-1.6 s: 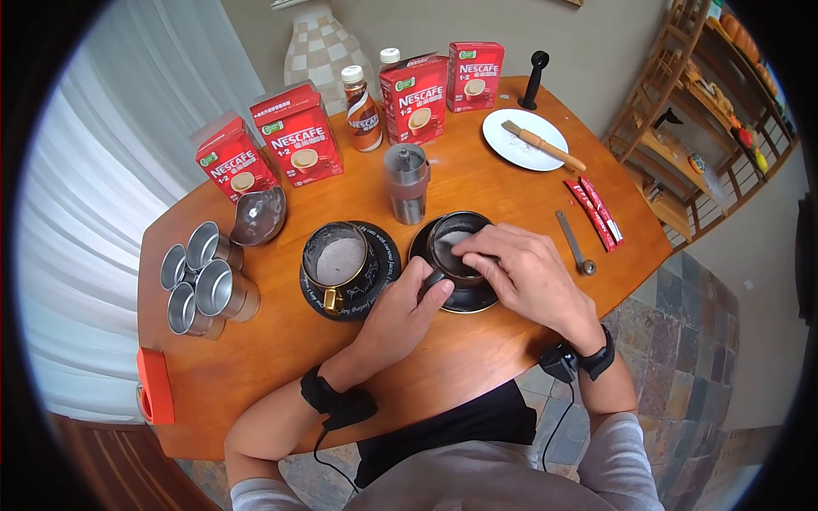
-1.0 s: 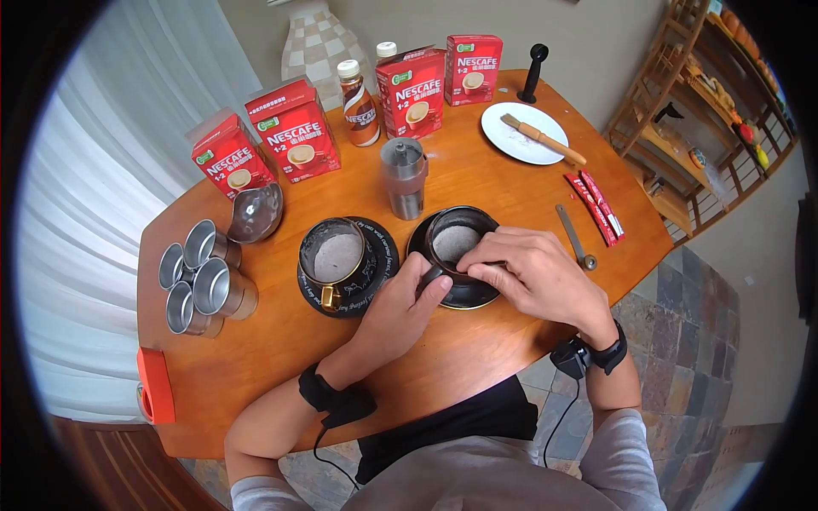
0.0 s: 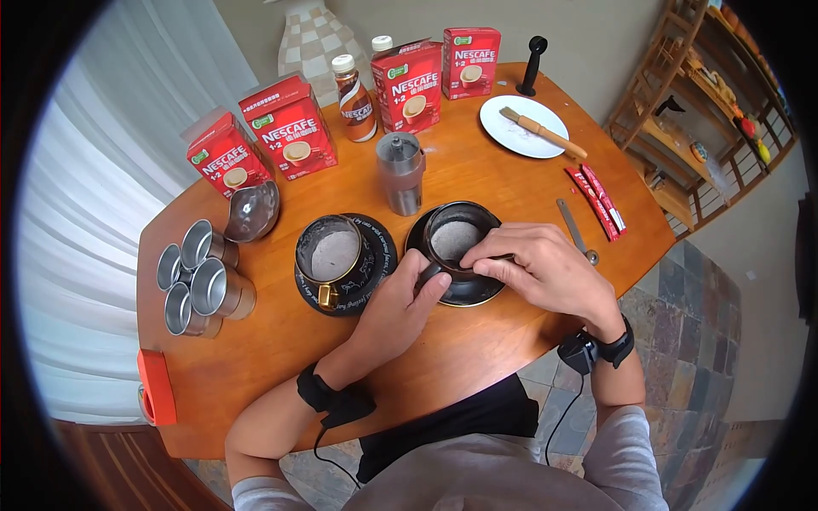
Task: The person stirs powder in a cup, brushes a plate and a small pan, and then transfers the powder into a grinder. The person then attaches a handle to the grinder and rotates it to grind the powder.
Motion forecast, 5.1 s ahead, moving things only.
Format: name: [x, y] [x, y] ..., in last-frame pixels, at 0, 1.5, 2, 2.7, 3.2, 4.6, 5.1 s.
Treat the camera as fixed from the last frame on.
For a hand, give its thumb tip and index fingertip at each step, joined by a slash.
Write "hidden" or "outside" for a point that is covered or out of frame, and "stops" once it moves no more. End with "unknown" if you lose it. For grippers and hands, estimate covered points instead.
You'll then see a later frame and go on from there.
small dark spoon: [481, 261] [461, 256] [461, 246] [468, 255] [463, 254] [462, 244] [458, 249]

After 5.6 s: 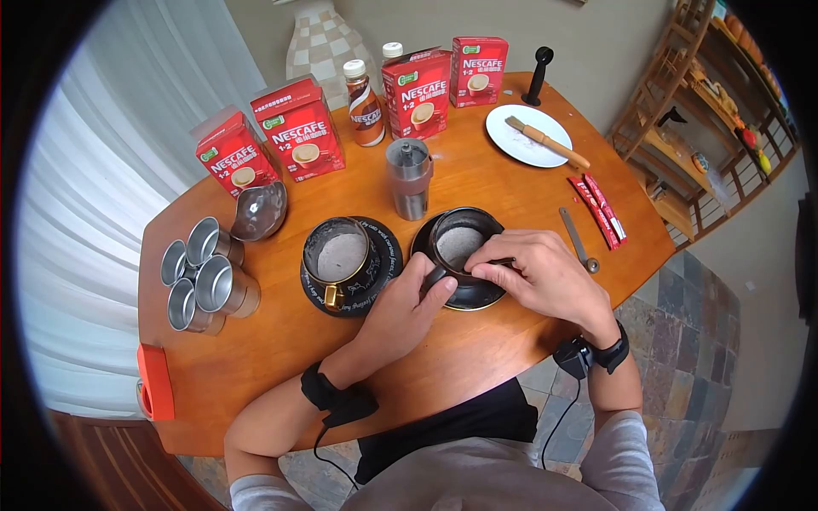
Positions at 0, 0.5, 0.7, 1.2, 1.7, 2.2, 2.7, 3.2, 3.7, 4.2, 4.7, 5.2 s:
small dark spoon: [479, 263] [466, 258] [467, 259] [470, 270] [480, 263] [468, 247] [470, 249] [466, 238] [475, 257] [472, 226] [470, 241] [478, 239]
right hand: [481, 270]/[478, 263] [483, 268]/[480, 262] [482, 274]/[481, 265] [490, 286]/[485, 275] [475, 270]/[475, 262] [484, 252]/[485, 245] [487, 261]/[486, 254] [485, 258]/[482, 251] [492, 260]/[490, 255] [489, 247]/[488, 241] [488, 249]/[486, 238] [487, 243]/[497, 235]

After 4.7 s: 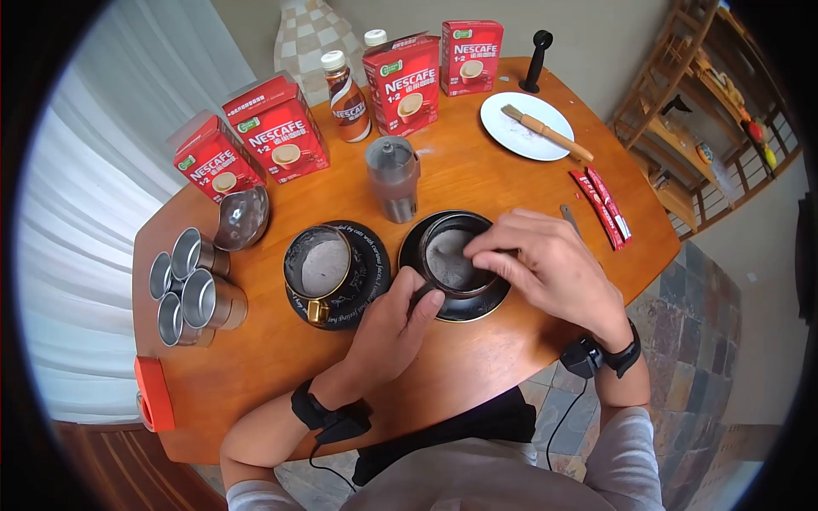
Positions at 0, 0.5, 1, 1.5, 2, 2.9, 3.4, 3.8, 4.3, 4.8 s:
small dark spoon: [460, 253] [471, 245] [472, 259] [458, 240] [475, 262] [480, 253] [475, 248] [478, 259] [471, 252] [469, 268]
left hand: [434, 294]/[422, 303] [437, 294]/[425, 299] [439, 293]/[424, 291] [439, 292]/[431, 289] [439, 291]/[427, 290] stops
right hand: [480, 263]/[478, 249] [478, 257]/[490, 248] [480, 267]/[490, 258] [472, 258]/[475, 248] [469, 270]/[470, 257] [486, 263]/[497, 257] [482, 261]/[494, 260] [484, 268]/[495, 264] [480, 271]/[487, 264] [470, 272]/[475, 262]

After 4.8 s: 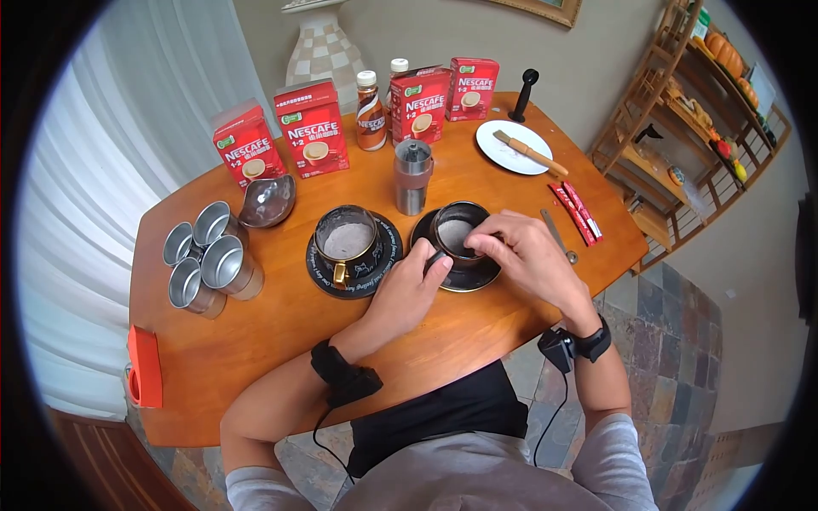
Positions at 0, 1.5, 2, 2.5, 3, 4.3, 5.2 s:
small dark spoon: [469, 248] [497, 206] stops
plain black cup: [460, 236] [459, 234] [495, 205] stops
plain black saucer: [456, 250] [461, 249] [492, 219] stops
left hand: [447, 260]/[432, 266] [432, 296]/[424, 248] [476, 262]/[457, 234] [460, 284]/[449, 256] [309, 274]/[302, 283] [303, 275]/[285, 302] [278, 261]/[279, 295]
right hand: [476, 235]/[478, 232] [491, 274]/[500, 255] [494, 280]/[506, 269] [494, 275]/[497, 278] [498, 266]/[500, 275] [503, 262]/[514, 268] [507, 268]/[527, 293]

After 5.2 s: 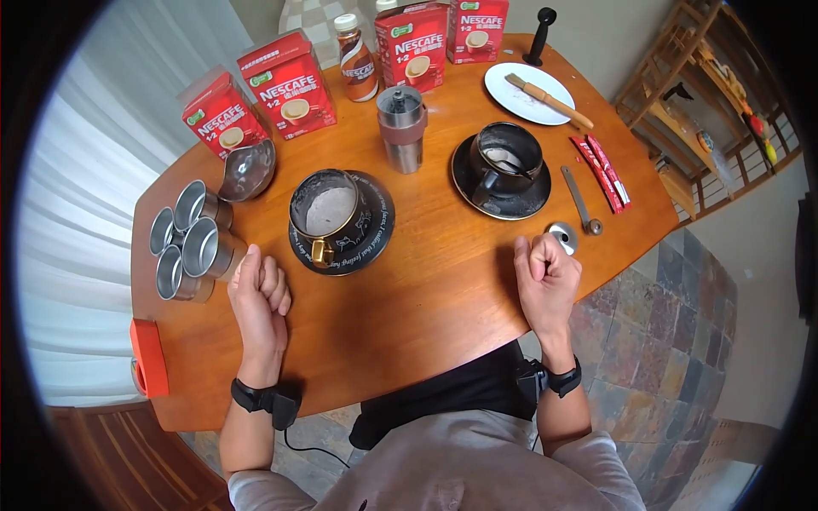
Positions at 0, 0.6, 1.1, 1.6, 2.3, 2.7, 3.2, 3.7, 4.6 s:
steel coffee grinder with brown band: [403, 129] [403, 129] [406, 129] [428, 185] [449, 206] stops
left hand: [251, 243]/[256, 281] [380, 177]/[360, 116] [424, 138]/[410, 88] [443, 207]/[435, 146] [466, 230]/[450, 154] [397, 225]/[372, 161] [494, 353]/[516, 321] [469, 322]/[512, 327] [422, 298]/[407, 376]
right hand: [519, 241]/[541, 274] [522, 240]/[546, 274] [520, 247]/[548, 273] [519, 246]/[546, 272] [519, 241]/[543, 272] [514, 240]/[542, 272] [431, 435]/[431, 390] [570, 290]/[552, 289] [549, 239]/[554, 272]

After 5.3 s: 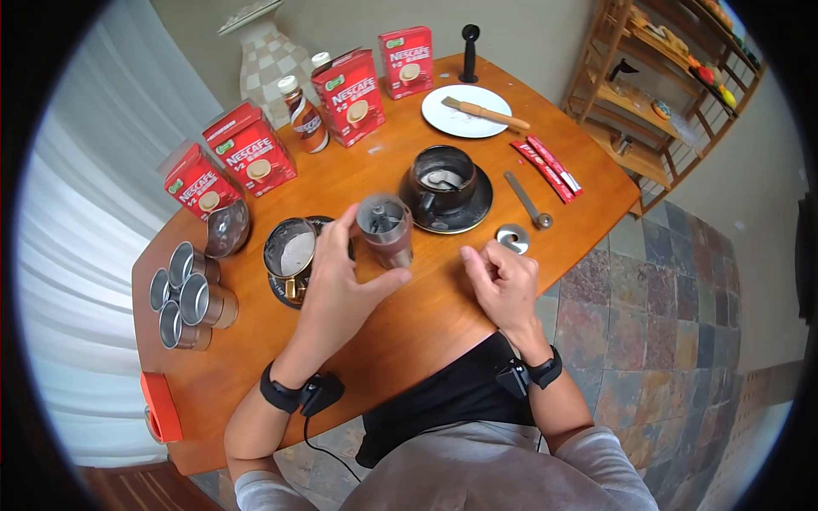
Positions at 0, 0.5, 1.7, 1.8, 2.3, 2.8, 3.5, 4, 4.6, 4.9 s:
left hand: [401, 273]/[361, 210] [406, 260]/[385, 224] [405, 260]/[378, 225] [403, 262]/[378, 224] [411, 266]/[376, 223] [356, 245]/[327, 205] [409, 273]/[398, 284] [424, 293]/[421, 256] [419, 286]/[414, 259] [422, 288]/[419, 266]

